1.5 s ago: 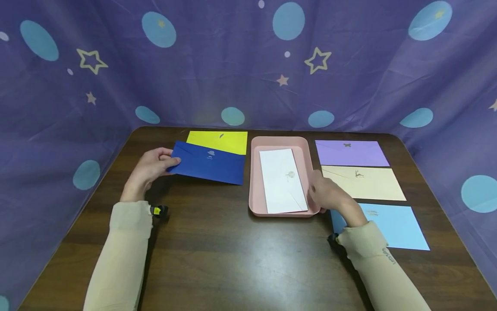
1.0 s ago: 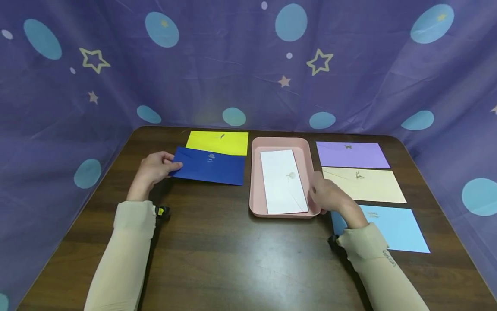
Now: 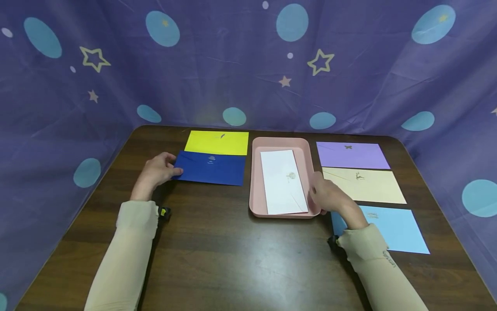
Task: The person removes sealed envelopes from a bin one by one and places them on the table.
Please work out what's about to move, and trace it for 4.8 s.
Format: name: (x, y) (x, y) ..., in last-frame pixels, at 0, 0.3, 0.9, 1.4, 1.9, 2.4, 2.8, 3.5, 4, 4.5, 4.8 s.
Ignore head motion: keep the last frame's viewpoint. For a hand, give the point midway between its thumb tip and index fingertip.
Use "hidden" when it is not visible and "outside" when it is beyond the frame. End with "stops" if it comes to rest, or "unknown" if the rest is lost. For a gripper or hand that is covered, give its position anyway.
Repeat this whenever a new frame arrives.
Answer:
left hand: (173, 165) (173, 166) (174, 166) (173, 167) (183, 157) (236, 150) (265, 151) (268, 156) (266, 159) (270, 151) (271, 145)

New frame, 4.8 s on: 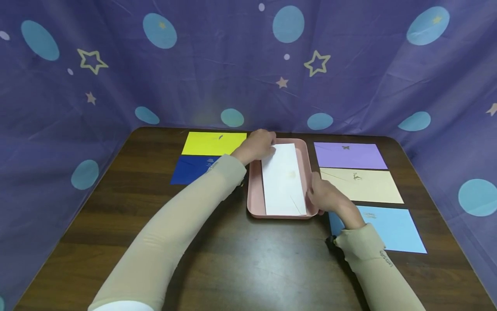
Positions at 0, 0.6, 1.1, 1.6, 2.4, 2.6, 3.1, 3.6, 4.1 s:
white envelope: (282, 179) (283, 174) (282, 173) (280, 172) (271, 163) (268, 157) (254, 149) (226, 149) (197, 164)
left hand: (269, 146) (273, 139) (272, 138) (267, 138) (250, 133) (241, 132) (218, 132) (185, 139) (156, 159)

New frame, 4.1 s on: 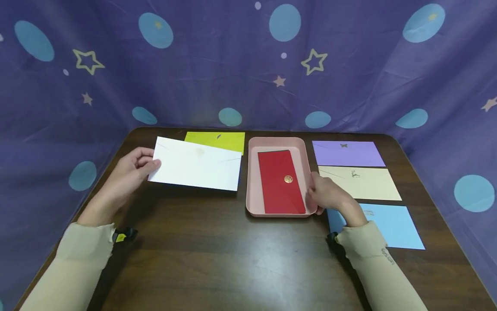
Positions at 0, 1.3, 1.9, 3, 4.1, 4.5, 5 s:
white envelope: (196, 164) (197, 201) (199, 206) (196, 207) (198, 209) (207, 210) (207, 210)
left hand: (154, 159) (157, 200) (158, 205) (157, 205) (159, 201) (170, 166) (228, 141)

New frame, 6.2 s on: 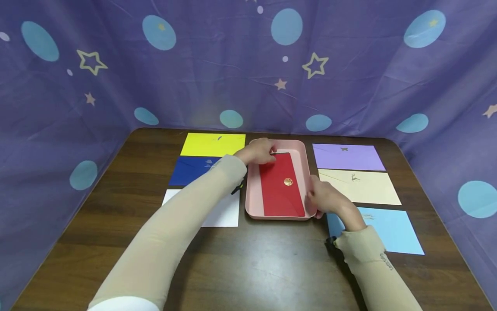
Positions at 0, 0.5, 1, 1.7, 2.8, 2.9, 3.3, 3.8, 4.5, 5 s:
red envelope: (280, 184) (280, 184) (280, 184) (281, 184) (282, 177) (282, 176) (281, 173) (274, 145) (228, 118) (192, 120)
left hand: (270, 156) (268, 159) (266, 160) (267, 156) (274, 144) (274, 143) (271, 140) (247, 116) (191, 103) (157, 110)

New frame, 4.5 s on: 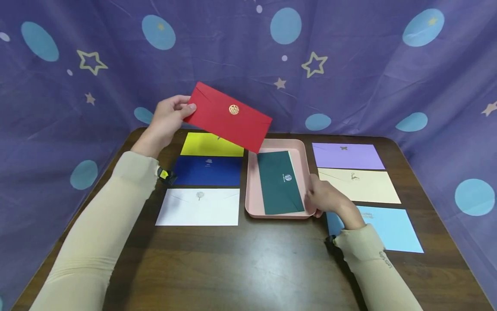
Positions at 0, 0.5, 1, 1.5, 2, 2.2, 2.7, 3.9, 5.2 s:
red envelope: (228, 117) (191, 119) (167, 125) (151, 126) (147, 133) (148, 134) (152, 140) stops
left hand: (191, 103) (157, 110) (131, 114) (114, 115) (107, 121) (108, 123) (122, 135) (132, 146) (232, 124)

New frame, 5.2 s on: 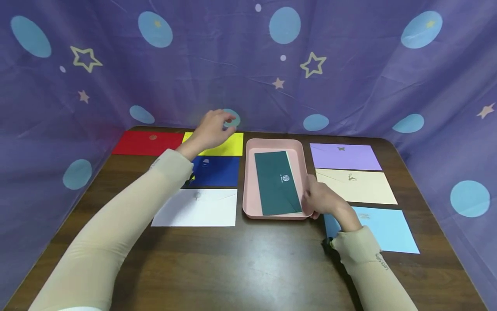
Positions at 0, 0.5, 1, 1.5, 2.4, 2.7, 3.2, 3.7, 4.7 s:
left hand: (230, 124) (263, 149) (263, 154) (263, 155) (263, 158) (262, 156) (261, 157) (263, 149) (269, 141)

